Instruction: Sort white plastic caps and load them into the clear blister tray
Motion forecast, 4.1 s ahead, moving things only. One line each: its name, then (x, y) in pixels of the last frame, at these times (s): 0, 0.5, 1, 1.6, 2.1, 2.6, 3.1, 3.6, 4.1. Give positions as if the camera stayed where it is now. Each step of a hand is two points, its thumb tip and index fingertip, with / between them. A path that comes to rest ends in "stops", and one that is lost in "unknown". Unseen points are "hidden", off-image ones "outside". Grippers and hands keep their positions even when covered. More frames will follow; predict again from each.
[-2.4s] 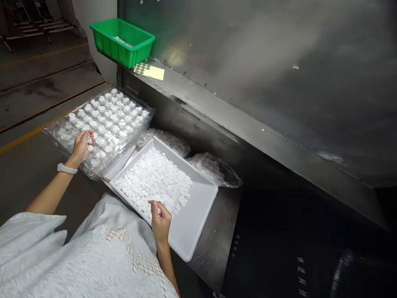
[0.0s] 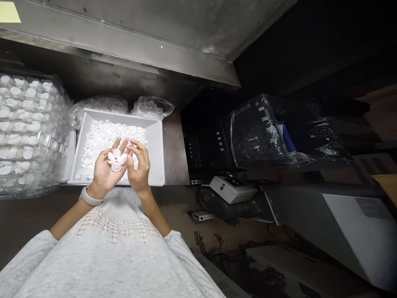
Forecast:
handful of white plastic caps: (117, 160) (117, 161) (114, 160) (114, 162) (114, 160) (112, 158) (113, 157) (110, 172) (114, 173)
left hand: (114, 147)/(121, 137) (117, 146)/(128, 138) (113, 144)/(124, 135) (111, 146)/(123, 137) (111, 147)/(123, 141) (107, 148)/(122, 139) (107, 149)/(120, 141) (115, 158)/(120, 153) (119, 156)/(130, 156)
right hand: (129, 155)/(124, 147) (124, 168)/(124, 157) (119, 165)/(121, 158) (127, 150)/(126, 149) (125, 153)/(127, 147) (129, 156)/(127, 154) (130, 165)/(126, 160) (117, 176)/(105, 166) (121, 160)/(117, 159)

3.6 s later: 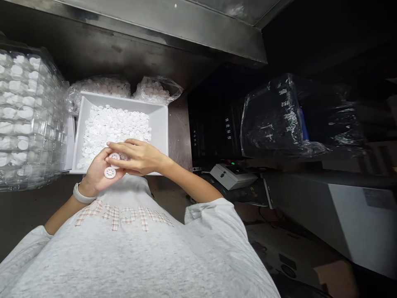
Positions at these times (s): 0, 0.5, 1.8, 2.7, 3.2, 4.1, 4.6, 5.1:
handful of white plastic caps: (113, 165) (118, 166) (104, 151) (42, 147) outside outside hidden hidden
handful of white plastic caps: hidden hidden hidden hidden hidden hidden (78, 184) (102, 160)
left hand: (117, 149)/(124, 145) (121, 147)/(134, 148) (99, 153)/(99, 146) (72, 165)/(75, 164) (76, 177)/(77, 176) (65, 185)/(67, 184) (78, 173)/(82, 167) (107, 160)/(108, 142)
right hand: (120, 170)/(108, 159) (125, 153)/(120, 150) (110, 140)/(92, 137) (36, 139)/(35, 144) outside outside (115, 162)/(116, 153) unknown

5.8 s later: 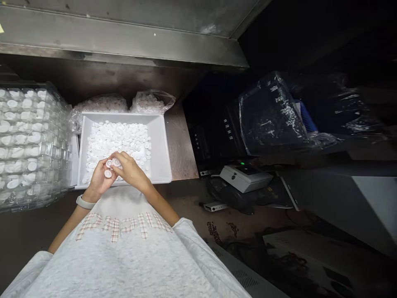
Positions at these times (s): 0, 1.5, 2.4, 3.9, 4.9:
handful of white plastic caps: (111, 166) (112, 169) (111, 173) (118, 175) (117, 171)
left hand: (109, 158)/(114, 152) (111, 163)/(116, 153) (109, 167)/(117, 156) (117, 165)/(125, 162) (115, 168)/(122, 155)
right hand: (112, 165)/(109, 160) (122, 166)/(121, 163) (126, 166)/(121, 168) (124, 158)/(120, 164) (134, 165)/(137, 153)

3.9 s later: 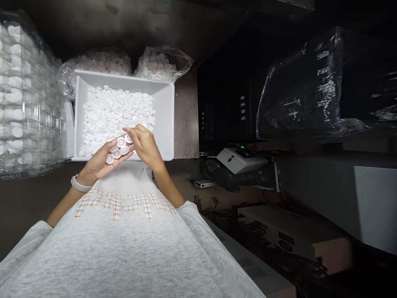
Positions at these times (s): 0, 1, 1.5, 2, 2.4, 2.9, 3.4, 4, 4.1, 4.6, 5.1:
handful of white plastic caps: (119, 148) (118, 144) (118, 145) (117, 146) (118, 146) (118, 145) (117, 145) (116, 144) (117, 144) (117, 144) (110, 141)
left hand: (119, 137)/(127, 135) (116, 140)/(124, 126) (116, 141)/(125, 132) (115, 141)/(125, 132) (115, 142)/(124, 134) (114, 141)/(119, 138) (113, 141)/(122, 129) (111, 141)/(117, 132) (111, 141)/(118, 129) (109, 140)/(121, 129) (108, 136)/(120, 128)
right hand: (127, 128)/(121, 137) (139, 137)/(142, 123) (137, 138)/(141, 124) (136, 137)/(143, 116) (133, 143)/(138, 119) (128, 147)/(141, 119) (128, 147)/(141, 118) (125, 146)/(129, 123) (125, 146)/(128, 124) (128, 144)/(131, 126) (112, 147)/(120, 138)

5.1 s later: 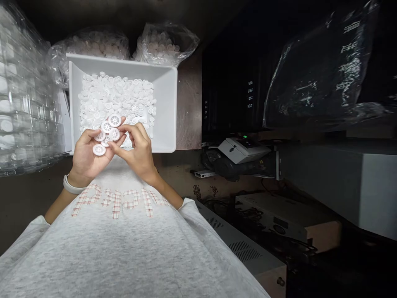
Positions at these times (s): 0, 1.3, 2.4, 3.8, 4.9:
left hand: (104, 128)/(118, 119) (99, 129)/(112, 117) (96, 129)/(105, 120) (93, 126)/(105, 116) (94, 128)/(107, 114)
right hand: (110, 140)/(118, 130) (119, 133)/(124, 123) (117, 133)/(120, 122) (121, 146)/(114, 145) (119, 146)/(117, 145)

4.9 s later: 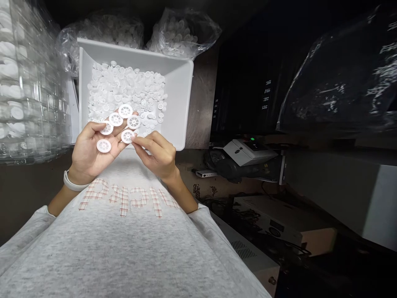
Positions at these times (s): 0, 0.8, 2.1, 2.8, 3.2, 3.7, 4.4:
handful of white plastic caps: (118, 127) (119, 126) (117, 126) (116, 121) (133, 130) (148, 140) (174, 125)
left hand: (109, 122)/(123, 107) (105, 118)/(126, 103) (104, 118)/(126, 108) (101, 111)/(119, 98) (122, 119)/(134, 103) (139, 132)/(145, 114) (182, 140)/(191, 115)
right hand: (134, 142)/(133, 140) (123, 141)/(121, 141) (112, 154)/(109, 153) (192, 56)/(186, 56) (167, 127)/(153, 118) (192, 136)/(171, 121) (175, 110)/(153, 97)

